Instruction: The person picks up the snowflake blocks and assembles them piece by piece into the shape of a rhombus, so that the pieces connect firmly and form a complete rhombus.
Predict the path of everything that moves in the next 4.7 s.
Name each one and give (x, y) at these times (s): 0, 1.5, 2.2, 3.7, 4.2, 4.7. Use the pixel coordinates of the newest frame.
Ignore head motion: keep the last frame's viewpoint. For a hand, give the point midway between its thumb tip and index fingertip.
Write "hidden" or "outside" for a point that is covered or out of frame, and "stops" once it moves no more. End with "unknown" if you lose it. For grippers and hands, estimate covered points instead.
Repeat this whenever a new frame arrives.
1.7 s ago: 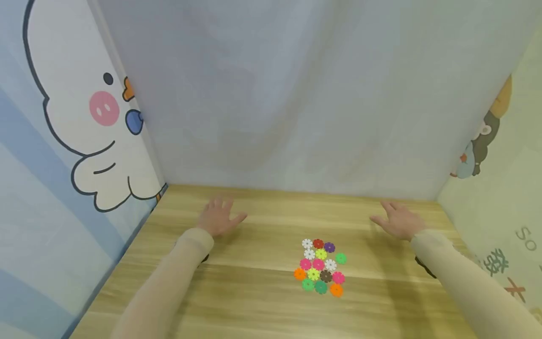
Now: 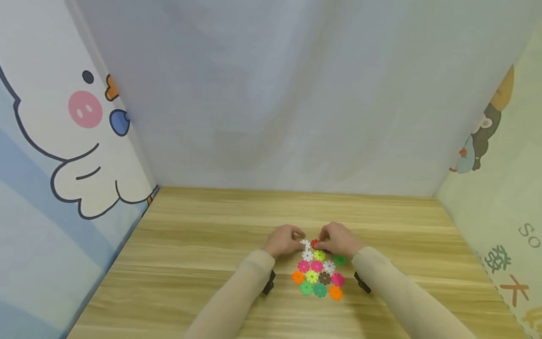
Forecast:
right hand: (311, 240) (311, 239) (311, 236) (312, 230) (309, 231) (305, 231)

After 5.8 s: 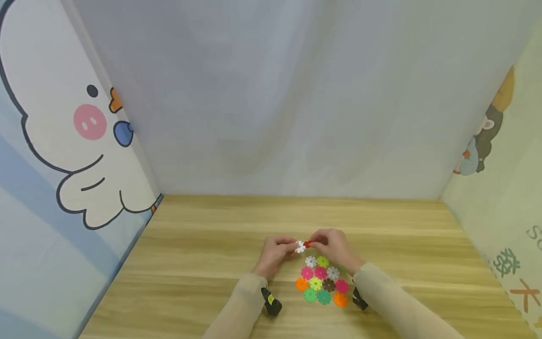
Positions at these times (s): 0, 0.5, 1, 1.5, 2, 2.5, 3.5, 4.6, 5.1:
purple snowflake block: (330, 255) (330, 255) (330, 255) (330, 255) (330, 255) (330, 255) (330, 250) (319, 243) (314, 243)
right hand: (303, 239) (302, 239) (300, 238) (298, 239) (298, 237) (312, 236) (323, 246) (314, 237) (309, 237)

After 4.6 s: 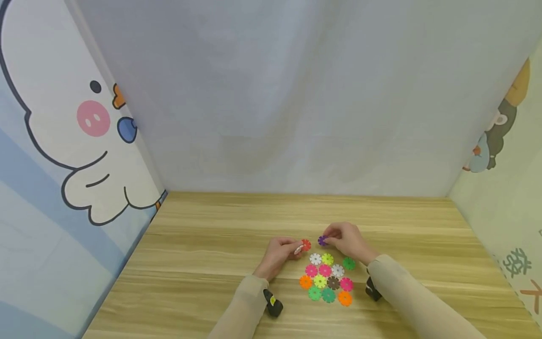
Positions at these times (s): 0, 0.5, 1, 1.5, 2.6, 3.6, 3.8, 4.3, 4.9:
white snowflake block: (299, 249) (299, 250) (298, 250) (298, 250) (297, 252) (296, 257) stops
purple snowflake block: (323, 241) (318, 241) (313, 242) (312, 242) (308, 241) (305, 244) stops
right hand: (318, 235) (313, 235) (309, 235) (307, 236) (304, 236) (300, 236) (299, 237) (308, 241) (319, 251)

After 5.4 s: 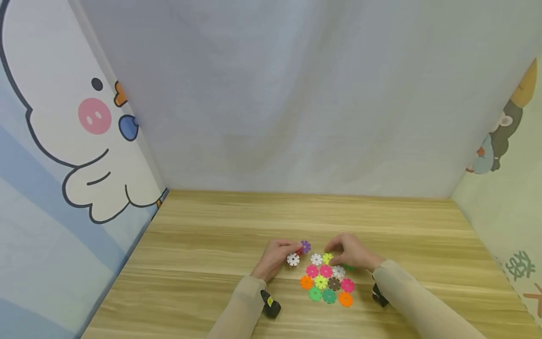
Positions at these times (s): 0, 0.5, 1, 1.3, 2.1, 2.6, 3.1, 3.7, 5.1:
yellow snowflake block: (328, 258) (328, 258) (328, 257) (330, 256) (318, 242) (315, 243) (313, 244) stops
right hand: (320, 253) (321, 253) (322, 252) (323, 251) (312, 236) (310, 237) (308, 238) (306, 240) (303, 241)

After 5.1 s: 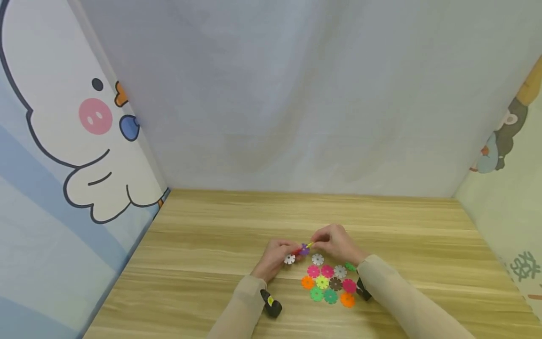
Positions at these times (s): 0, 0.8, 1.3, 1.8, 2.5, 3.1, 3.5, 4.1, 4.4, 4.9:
green snowflake block: (351, 266) (351, 266) (351, 266) (351, 266) (351, 266) (351, 262) (350, 254) (335, 249) (325, 248) (316, 248)
right hand: (304, 241) (303, 239) (300, 240) (304, 240) (334, 251) (341, 258) (340, 252) (328, 242) (319, 243) (313, 243)

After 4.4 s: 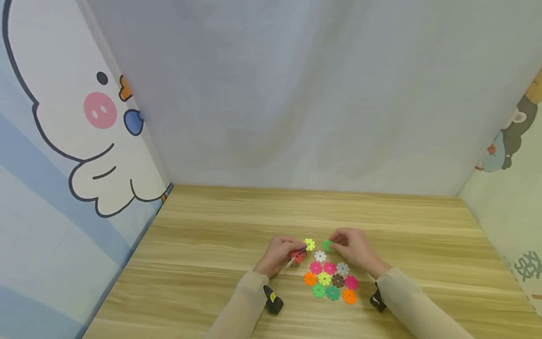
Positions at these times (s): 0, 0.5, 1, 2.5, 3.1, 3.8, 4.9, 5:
white snowflake block: (290, 262) (291, 262) (291, 262) (290, 266) (295, 272) stops
green snowflake block: (328, 245) (319, 245) (318, 245) (313, 245) stops
white snowflake block: (320, 256) (320, 256) (320, 256) (320, 256) (320, 256) (320, 256) (324, 240) (325, 240)
right hand: (322, 240) (316, 240) (313, 242) (306, 241) (307, 239) (312, 250) (321, 235) (320, 234)

